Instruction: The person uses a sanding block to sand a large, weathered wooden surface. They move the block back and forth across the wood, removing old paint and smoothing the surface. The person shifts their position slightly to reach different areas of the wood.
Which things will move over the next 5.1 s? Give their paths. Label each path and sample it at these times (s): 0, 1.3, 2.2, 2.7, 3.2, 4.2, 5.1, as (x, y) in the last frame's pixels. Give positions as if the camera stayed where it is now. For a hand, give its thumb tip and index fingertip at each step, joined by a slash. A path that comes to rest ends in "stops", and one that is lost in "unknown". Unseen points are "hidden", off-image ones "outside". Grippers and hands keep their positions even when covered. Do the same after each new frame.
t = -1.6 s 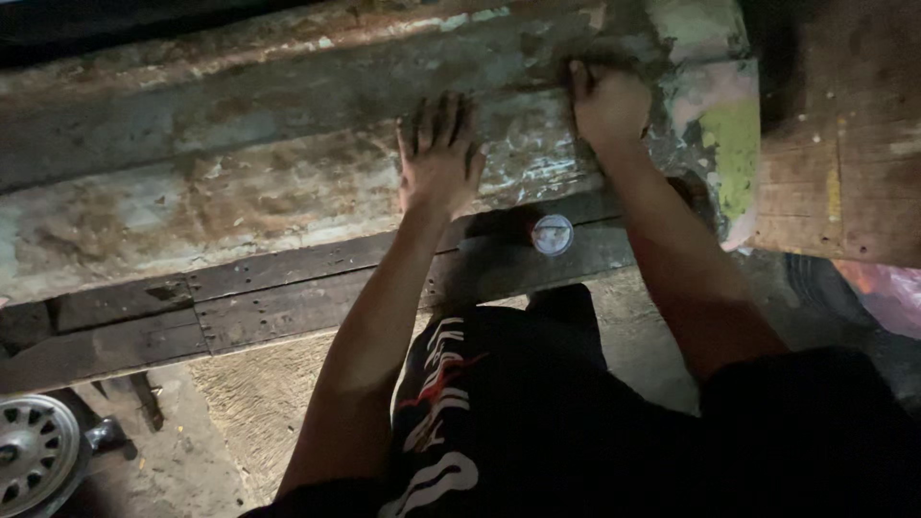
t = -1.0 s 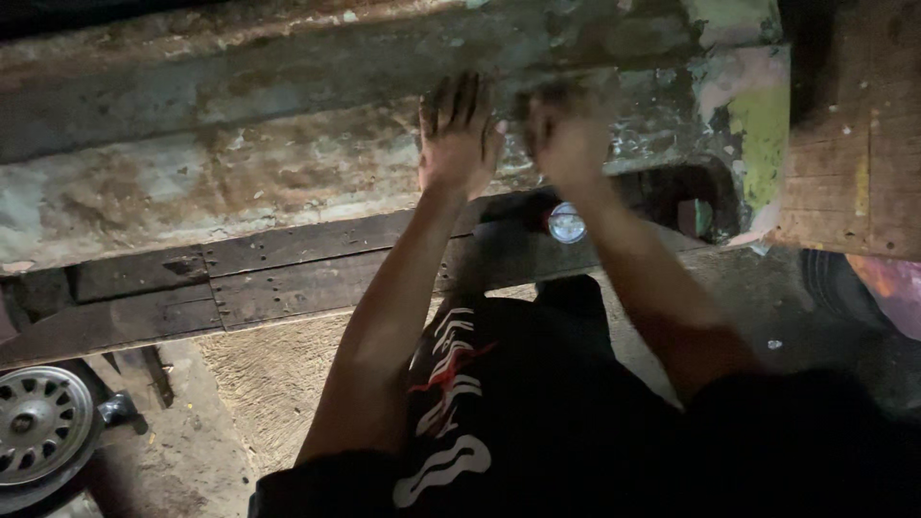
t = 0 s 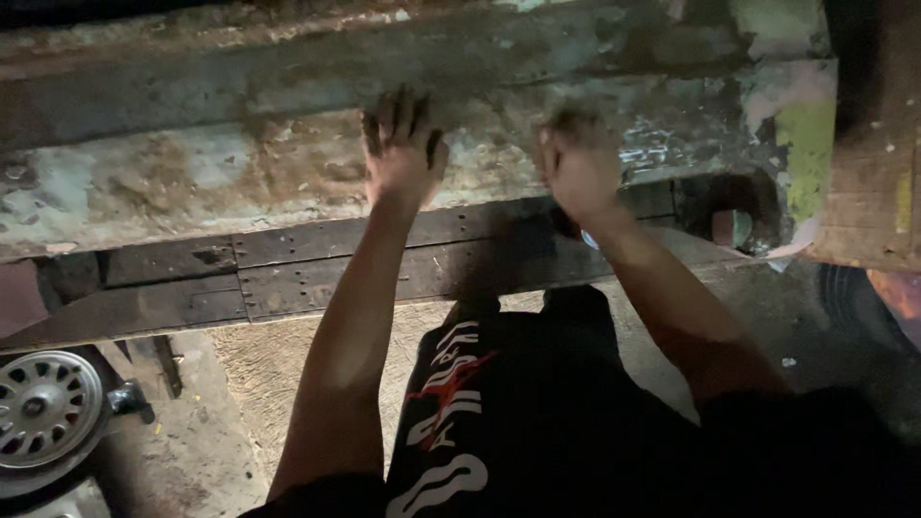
small dark sanding block: (570, 125) (534, 70) (560, 56) (560, 63) (526, 60) (481, 82) (552, 72)
left hand: (442, 139)/(426, 89) (436, 139)/(422, 98) (436, 135)/(425, 100) (437, 136)/(425, 99) (431, 135)/(421, 97) (427, 131)/(415, 94) (417, 123)/(410, 87)
right hand: (546, 139)/(558, 148) (508, 80)/(533, 109) (531, 63)/(552, 87) (532, 63)/(548, 90) (505, 72)/(527, 97) (466, 100)/(473, 86) (526, 77)/(539, 71)

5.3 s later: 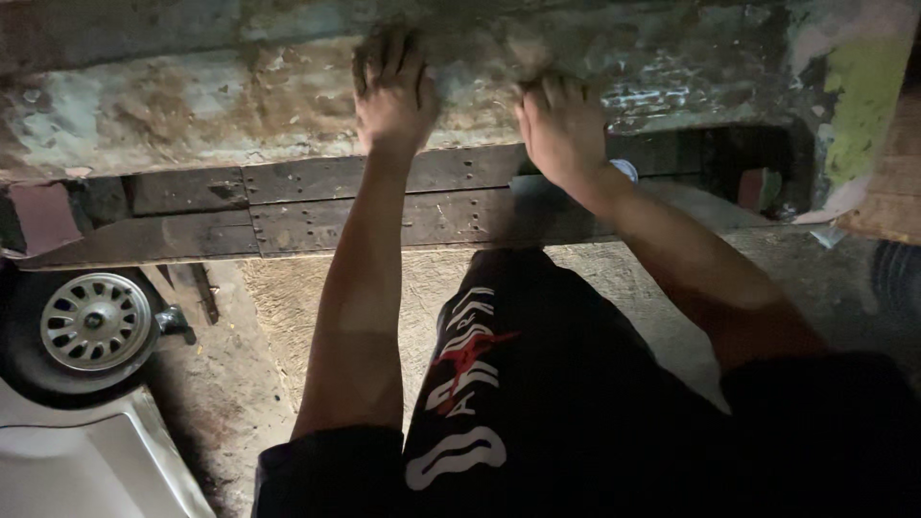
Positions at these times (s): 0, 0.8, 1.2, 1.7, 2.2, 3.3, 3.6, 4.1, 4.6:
small dark sanding block: (548, 86) outside outside outside outside outside outside outside (652, 18)
left hand: (425, 81)/(416, 42) (440, 75)/(410, 35) (448, 66)/(422, 30) (440, 55)/(412, 18) (443, 57)/(415, 7) (446, 58)/(423, 16) (446, 66)/(422, 16) (440, 60)/(430, 28) (447, 58)/(432, 16)
right hand: (522, 103)/(538, 90) outside (591, 25)/(589, 13) (603, 27)/(591, 3) (597, 9)/(598, 9) outside (616, 0)/outside (620, 23)/(629, 14) (641, 37)/(644, 31)

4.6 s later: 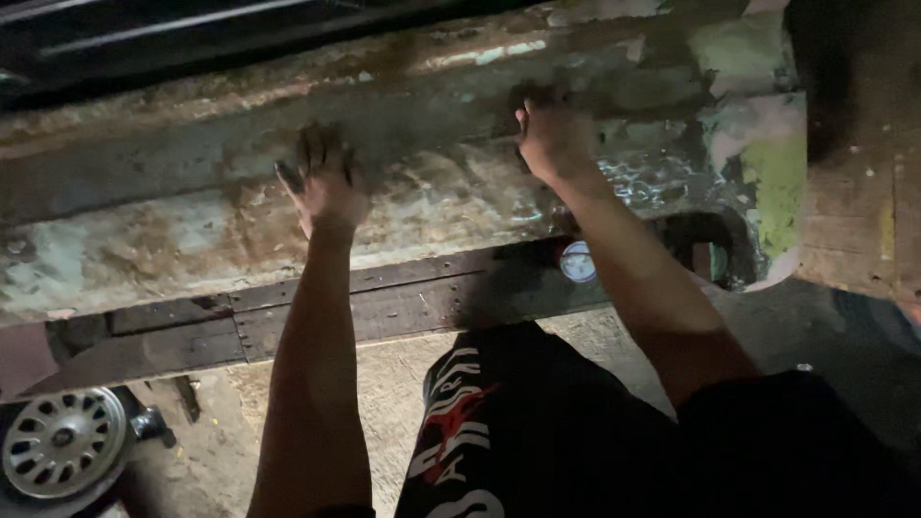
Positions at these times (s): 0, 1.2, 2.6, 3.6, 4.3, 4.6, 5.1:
small dark sanding block: (541, 104) (570, 50) (516, 37) (458, 52) (502, 28) (484, 39) (492, 32)
left hand: (356, 161)/(338, 126) (408, 133)/(387, 94) (400, 129)/(380, 91) (397, 123)/(379, 86) (401, 124)/(382, 86) (401, 128)/(386, 94) (401, 121)/(377, 77)
right hand: (533, 121)/(538, 114) (538, 52)/(548, 59) (503, 48)/(505, 50) (456, 76)/(431, 48) (472, 52)/(507, 28) (463, 59)/(494, 43) (470, 56)/(491, 52)

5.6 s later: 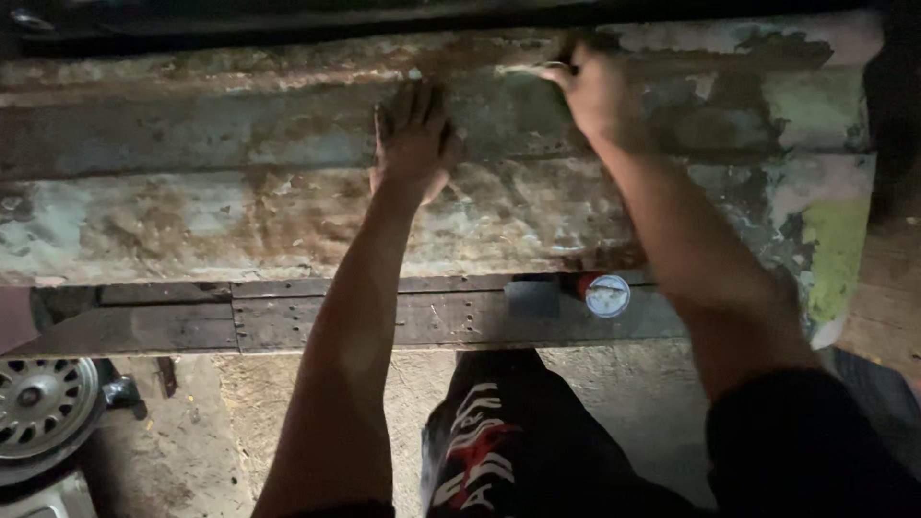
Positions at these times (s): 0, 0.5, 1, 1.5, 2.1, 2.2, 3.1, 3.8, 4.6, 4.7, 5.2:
small dark sanding block: (573, 55) (619, 45) (638, 46) (714, 60) (685, 76) (691, 73) (594, 70) (544, 114) (501, 97) (493, 103) (477, 94)
left hand: (461, 133)/(441, 85) (470, 132)/(455, 82) (467, 131)/(451, 80) (472, 128)/(453, 83) (469, 132)/(455, 86) (470, 128)/(457, 86) (396, 134)/(385, 98) (398, 133)/(379, 89) (401, 136)/(382, 96) (401, 133)/(377, 88) (399, 139)/(381, 96)
right hand: (542, 72)/(577, 62) (588, 61)/(615, 62) (611, 69)/(645, 60) (685, 81)/(735, 53) (663, 77)/(696, 98) (654, 89)/(682, 103) (570, 85)/(597, 117) (524, 130)/(552, 146) (485, 112)/(510, 121) (478, 121)/(509, 138) (462, 108)/(487, 94)

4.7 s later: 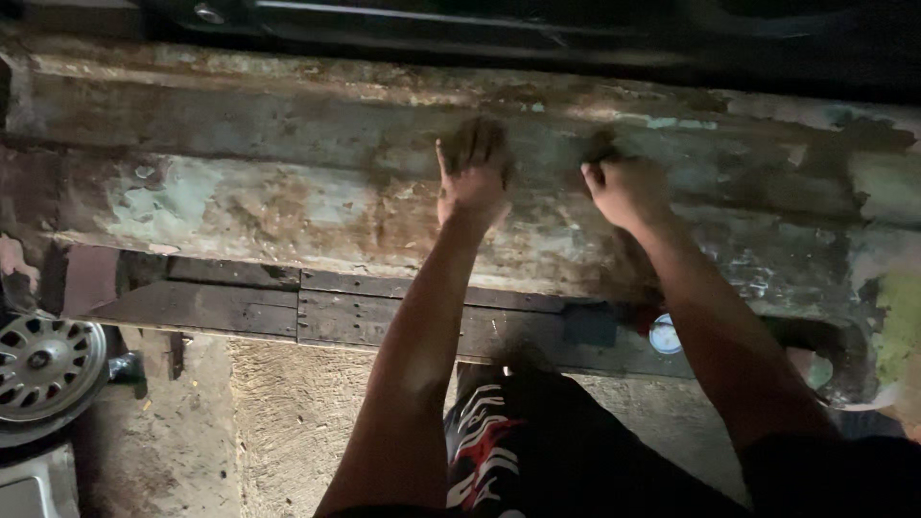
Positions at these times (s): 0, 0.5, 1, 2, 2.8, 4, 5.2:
small dark sanding block: (600, 152) (581, 142) (577, 124) (575, 130) (580, 169) (582, 158) (594, 126)
right hand: (585, 166)/(608, 186) (567, 152)/(587, 143) (566, 141)/(582, 144) (563, 137)/(577, 146) (570, 183)/(584, 189) (571, 175)/(587, 191) (581, 137)/(598, 160)

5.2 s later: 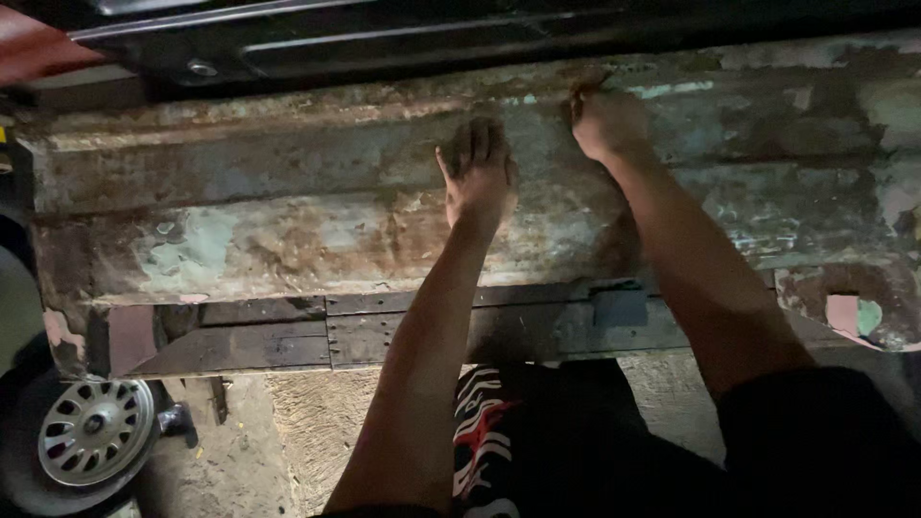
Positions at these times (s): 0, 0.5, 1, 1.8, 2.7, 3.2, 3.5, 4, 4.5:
small dark sanding block: (587, 91) (571, 87) (578, 86) (585, 150) (609, 131) (618, 115) (629, 112) (623, 128) (621, 136)
right hand: (576, 105)/(598, 125) (558, 105)/(573, 108) (563, 98)/(581, 108) (575, 169)/(589, 176) (598, 141)/(613, 148) (607, 132)/(630, 144) (614, 126)/(635, 133) (615, 150)/(632, 163) (611, 152)/(626, 168)

